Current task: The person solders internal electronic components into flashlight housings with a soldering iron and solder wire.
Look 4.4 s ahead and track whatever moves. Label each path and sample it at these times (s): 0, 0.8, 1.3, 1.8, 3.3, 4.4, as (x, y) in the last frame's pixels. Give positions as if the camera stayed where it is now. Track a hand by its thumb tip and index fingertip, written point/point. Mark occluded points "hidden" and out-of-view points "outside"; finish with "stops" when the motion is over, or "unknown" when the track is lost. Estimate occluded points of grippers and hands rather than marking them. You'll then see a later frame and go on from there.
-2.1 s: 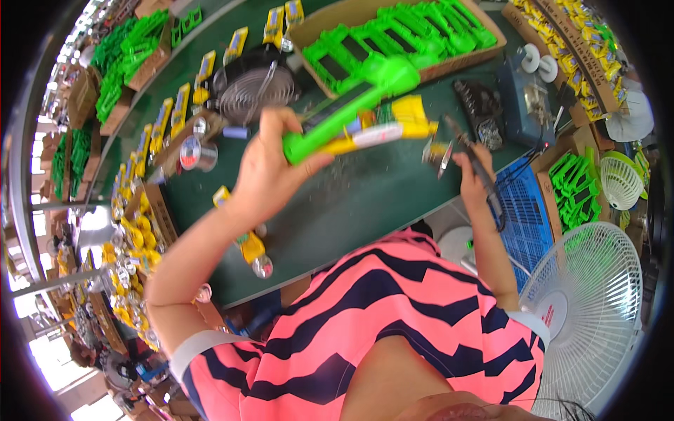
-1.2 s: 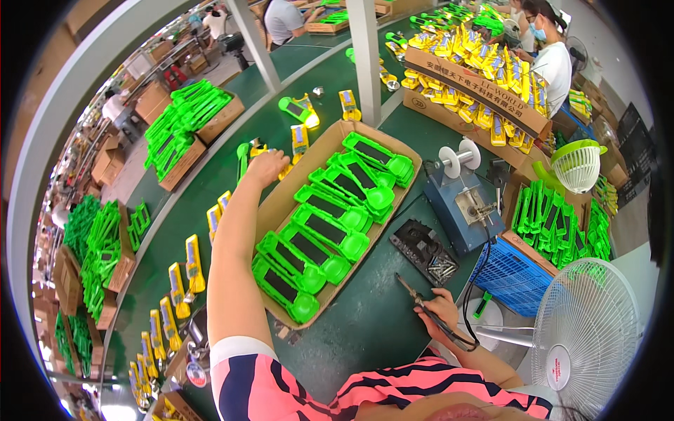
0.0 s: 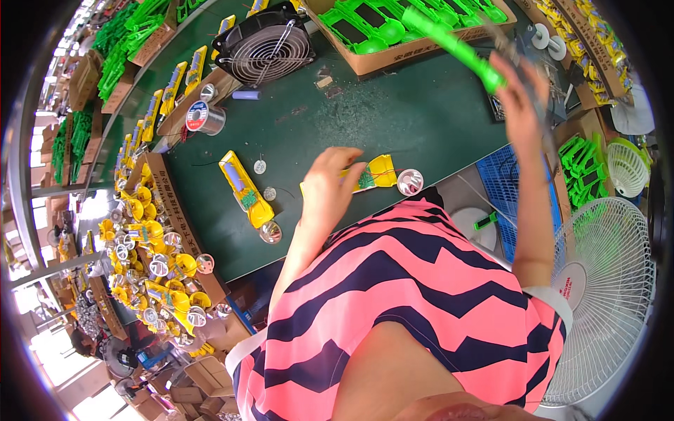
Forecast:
soldering iron: (521, 76) (430, 173) (413, 154) (414, 153) (441, 162) (434, 142)
green flashlight housing half: (455, 47) (374, 163) (369, 167) (370, 166) (377, 164) (358, 166)
yellow flashlight housing with electronics: (360, 177) (354, 192) stops
left hand: (362, 173)/(354, 153) (335, 161)/(336, 158) (334, 174)/(338, 171) (334, 171)/(338, 170) (368, 195)/(370, 193) (358, 169)/(362, 167)
right hand: (497, 87)/(497, 61) (420, 174)/(421, 161) (404, 156)/(402, 152) (403, 158)/(401, 152) (420, 179)/(425, 147) (419, 151)/(418, 142)

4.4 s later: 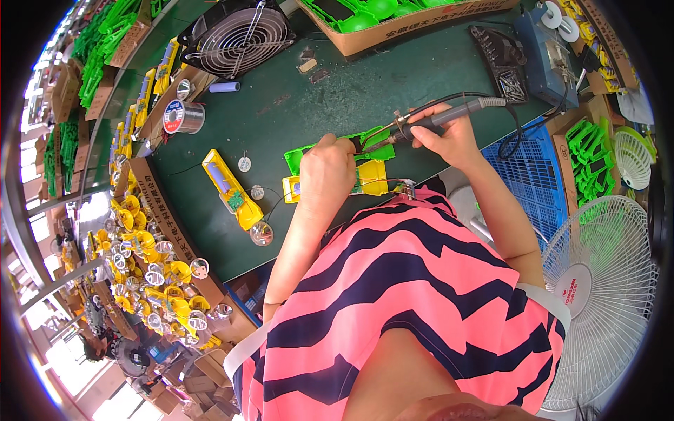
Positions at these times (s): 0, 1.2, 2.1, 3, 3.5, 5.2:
soldering iron: (430, 121) (381, 167) (438, 180) (440, 174) (447, 169) (446, 180)
green flashlight housing half: (348, 151) (339, 150) (344, 124) stops
yellow flashlight housing with electronics: (342, 183) (346, 184) (347, 160) stops
left hand: (347, 154)/(351, 151) (352, 161)/(349, 154) (361, 164)/(354, 162) (356, 165)/(351, 166) (356, 165)/(351, 165) (356, 178)/(362, 170)
right hand: (413, 132)/(412, 122) (372, 200)/(373, 148) (419, 182)/(427, 162) (422, 176)/(428, 163) (433, 170)/(438, 159) (431, 181)/(435, 169)

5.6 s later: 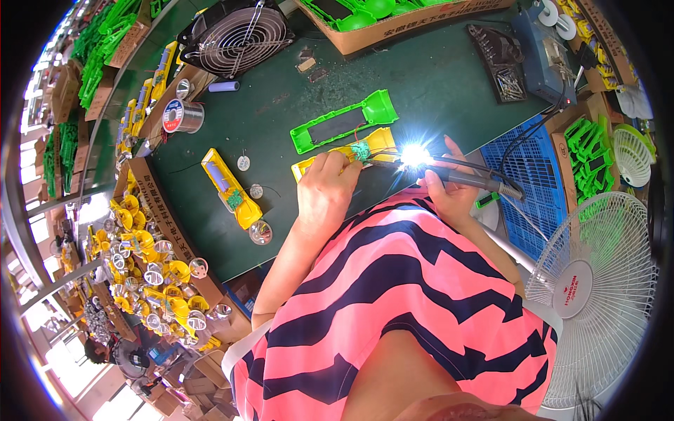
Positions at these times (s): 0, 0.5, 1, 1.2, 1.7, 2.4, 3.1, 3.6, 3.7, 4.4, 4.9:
soldering iron: (448, 174) (470, 153) (486, 129) (497, 106) (493, 116) (482, 125) outside outside outside (462, 104) (430, 140)
green flashlight housing half: (342, 122) (342, 122) (340, 122) (345, 136) outside outside outside outside outside outside hidden
yellow flashlight housing with electronics: (348, 155) (350, 150) (348, 157) (358, 153) outside outside outside outside outside outside hidden
green flashlight housing half: hidden hidden outside outside outside outside outside outside outside (395, 89) (372, 139)
yellow flashlight housing with electronics: hidden hidden hidden hidden hidden outside (327, 132) (338, 173) (338, 173) (347, 179) (347, 179)
left hand: (355, 171)/(358, 165) (355, 165)/(359, 160) (292, 150)/(294, 137) (330, 175)/(310, 160) outside outside (386, 186)/(392, 127) (386, 186)/(378, 168) (379, 178)/(375, 169) (342, 156)/(339, 148) (333, 144)/(334, 142)
right hand: (423, 177)/(428, 165) (450, 152)/(458, 136) (472, 123)/(478, 113) (487, 105)/(493, 96) (481, 107)/(488, 102) (466, 124)/(477, 113) outside outside outside (450, 114)/(450, 102) (414, 145)/(422, 125)

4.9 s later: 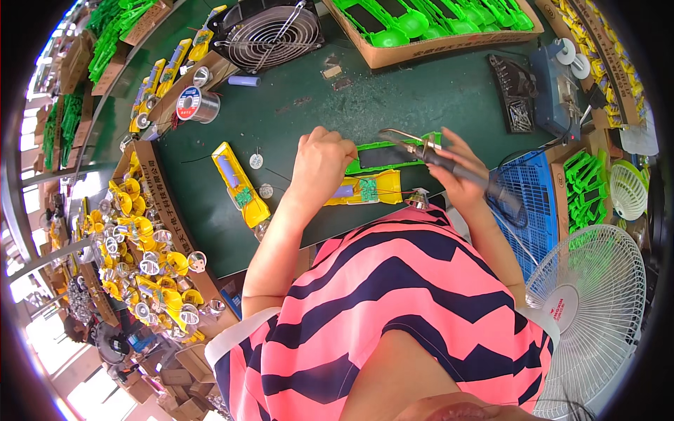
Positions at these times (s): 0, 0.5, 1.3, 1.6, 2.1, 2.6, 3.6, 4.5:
soldering iron: (444, 164) (432, 143) (457, 160) (436, 148) (433, 151) (462, 167) (457, 156) (442, 166)
green flashlight housing half: (390, 156) (384, 158) (388, 156) (386, 154) (385, 158) (393, 155) (395, 156) (360, 161)
left hand: (349, 154)/(350, 152) (350, 160)/(353, 160) (349, 160)/(351, 159) (349, 158)/(352, 158) (350, 161)/(353, 161) (348, 160)/(350, 161) (363, 150)/(361, 138) (372, 166)/(374, 164)
right hand: (428, 166)/(439, 149) (421, 145)/(418, 141) (445, 162)/(450, 147) (425, 150)/(423, 143) (419, 154)/(418, 149) (443, 166)/(452, 151) (435, 169)/(452, 138) (421, 170)/(426, 144)

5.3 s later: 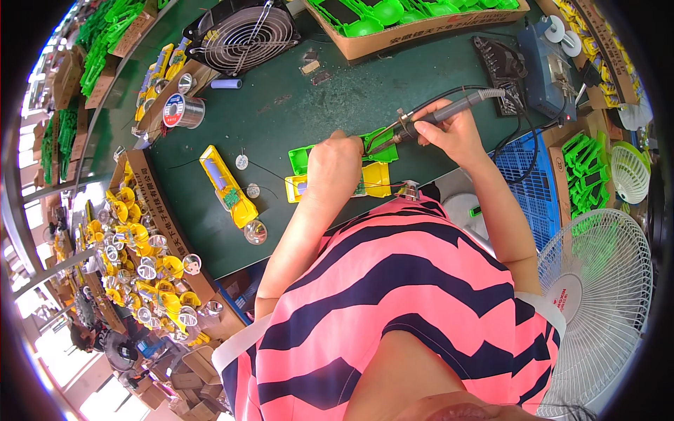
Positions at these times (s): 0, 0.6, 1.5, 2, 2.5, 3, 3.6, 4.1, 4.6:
soldering iron: (432, 117) (420, 150) (437, 138) (442, 112) (430, 110) (439, 117) (389, 158) (395, 142) (450, 190)
green flashlight housing half: (345, 153) (343, 147) (343, 142) (347, 148) (347, 146) (346, 146) (345, 145) (344, 133) (344, 133)
yellow flashlight housing with electronics: (340, 183) (340, 183) (340, 183) (340, 183) (340, 183) (340, 183) (340, 183) (348, 166) (350, 162)
left hand: (354, 152)/(356, 153) (361, 158)/(359, 156) (359, 161)/(357, 157) (354, 147)/(354, 150) (353, 144)/(352, 149) (352, 144)/(350, 148) (353, 145)/(350, 144) (363, 173)/(358, 167) (361, 169)/(359, 165)
right hand: (416, 126)/(416, 119) (399, 153)/(406, 131) (418, 144)/(423, 120) (429, 120)/(426, 112) (414, 122)/(411, 114) (420, 124)/(421, 118) (382, 193)/(387, 139) (389, 173)/(389, 124) (425, 191)/(431, 179)

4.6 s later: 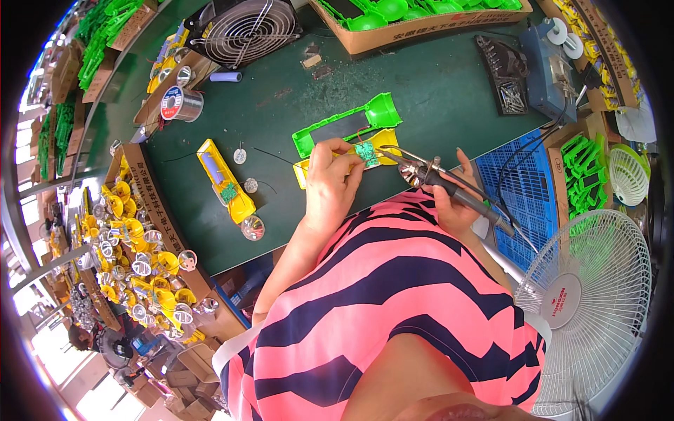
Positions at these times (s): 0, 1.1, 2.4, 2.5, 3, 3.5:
soldering iron: (451, 189) (455, 173) (449, 180) (449, 180) (446, 180) (452, 172)
left hand: (361, 167)/(359, 163) (352, 164)/(352, 161) (354, 178)/(363, 168) stops
right hand: (425, 190)/(432, 178) (443, 172)/(449, 159) (436, 178)/(440, 168) (437, 178)/(439, 169) (429, 179)/(434, 168) (441, 172)/(446, 161)

